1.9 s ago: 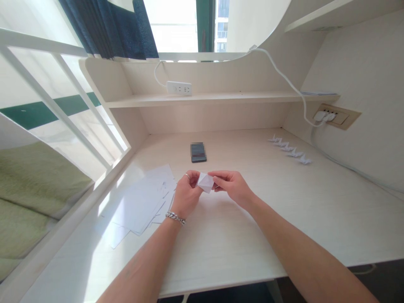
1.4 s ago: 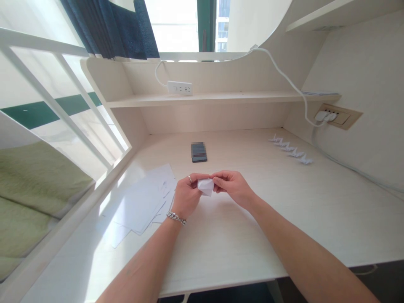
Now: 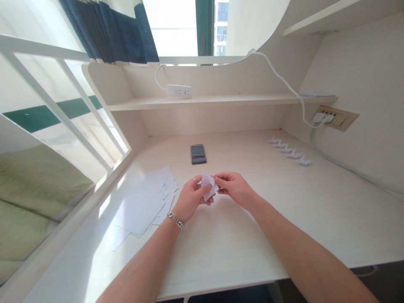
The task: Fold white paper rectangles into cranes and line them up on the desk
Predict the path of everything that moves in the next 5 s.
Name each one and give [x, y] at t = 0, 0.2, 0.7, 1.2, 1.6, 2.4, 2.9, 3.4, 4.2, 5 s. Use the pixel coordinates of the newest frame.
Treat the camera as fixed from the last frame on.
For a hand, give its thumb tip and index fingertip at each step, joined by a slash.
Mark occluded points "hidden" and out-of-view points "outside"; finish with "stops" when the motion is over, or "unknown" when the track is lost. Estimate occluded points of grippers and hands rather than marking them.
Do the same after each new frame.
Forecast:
left hand: [213, 185]/[213, 180] [208, 183]/[206, 176] [209, 186]/[208, 176] [210, 188]/[209, 179] [210, 188]/[209, 179] [212, 182]/[209, 180] [213, 184]/[211, 178] stops

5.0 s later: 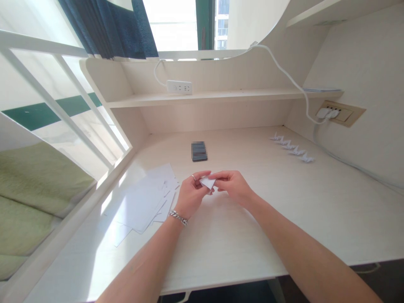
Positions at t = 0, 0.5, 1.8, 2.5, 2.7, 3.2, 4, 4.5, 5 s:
left hand: [213, 186]/[211, 174] [212, 182]/[210, 177] [214, 182]/[210, 175] [210, 178]/[210, 177] stops

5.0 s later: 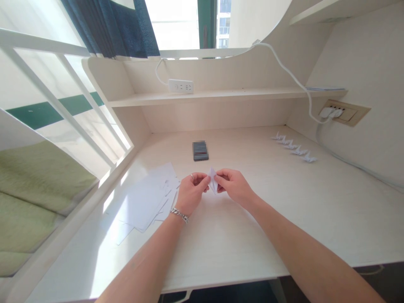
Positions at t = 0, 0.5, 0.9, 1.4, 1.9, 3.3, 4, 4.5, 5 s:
folded white origami paper: [213, 181] [212, 181] [214, 183] [216, 188] [213, 180] [217, 174] [212, 184] [215, 178] [212, 182]
left hand: [212, 177]/[209, 179] [213, 178]/[211, 180] [216, 181]/[213, 185] [218, 186]/[217, 189] [213, 178]/[212, 178] [218, 184]/[214, 179] [209, 181]/[210, 179] [216, 181]/[213, 184] [213, 181]/[212, 185]
right hand: [214, 176]/[211, 179] [212, 177]/[212, 181] [213, 180]/[213, 182] [217, 170]/[213, 176] [213, 177]/[213, 179] [216, 171]/[217, 171] [217, 177]/[212, 178] [216, 178]/[221, 173] [213, 180]/[213, 182]

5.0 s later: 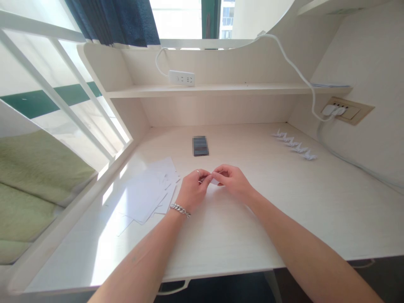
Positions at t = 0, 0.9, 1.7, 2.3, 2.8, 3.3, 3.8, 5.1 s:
left hand: [213, 176]/[212, 179] [211, 174]/[210, 175] [209, 171]/[207, 167] [215, 174]/[211, 172] [213, 174]/[209, 175] [212, 174]/[208, 175] [211, 174]/[209, 174] [213, 175]/[210, 170]
right hand: [213, 175]/[213, 177] [214, 172]/[213, 176] [217, 170]/[214, 165] [216, 169]/[216, 169] [213, 174]/[210, 172] [209, 179]/[209, 174] [213, 174]/[213, 173] [213, 170]/[214, 170]

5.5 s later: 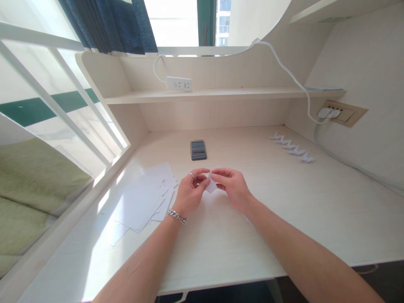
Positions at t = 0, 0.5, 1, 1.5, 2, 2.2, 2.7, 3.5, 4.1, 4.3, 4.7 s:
left hand: [210, 180]/[209, 171] [213, 182]/[211, 171] [213, 183]/[211, 174] [212, 183]/[209, 174] [209, 178]/[207, 181] [207, 177]/[205, 180] [212, 182]/[207, 184] [208, 175]/[206, 182] [214, 182]/[211, 182] [214, 186]/[211, 187] [216, 185]/[213, 187]
right hand: [211, 176]/[211, 173] [212, 176]/[214, 170] [210, 178]/[212, 172] [211, 175]/[213, 169] [208, 185]/[208, 187] [204, 189]/[210, 196] [204, 189]/[212, 196] [205, 190]/[211, 197] [210, 177]/[212, 188] [211, 177]/[212, 180] [214, 174]/[214, 177]

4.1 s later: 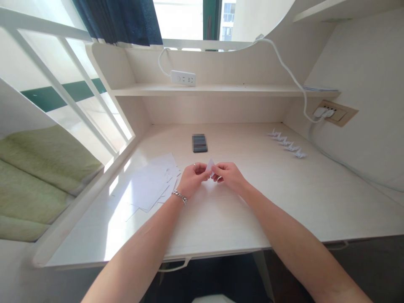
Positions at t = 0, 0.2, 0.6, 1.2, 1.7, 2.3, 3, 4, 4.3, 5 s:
left hand: [214, 171]/[210, 171] [213, 175]/[211, 176] [216, 174]/[212, 176] [216, 175]/[213, 177] [214, 176]/[210, 180] [210, 169]/[204, 165] [210, 170]/[204, 166] [208, 170]/[209, 169] [209, 173]/[202, 165] [208, 166]/[204, 169]
right hand: [210, 167]/[212, 176] [211, 167]/[212, 170] [213, 164]/[214, 167] [212, 161]/[213, 167] [215, 152]/[215, 163] [209, 166]/[211, 161] [209, 168]/[211, 161] [212, 168]/[210, 171] [207, 172]/[214, 168] [203, 172]/[206, 171]

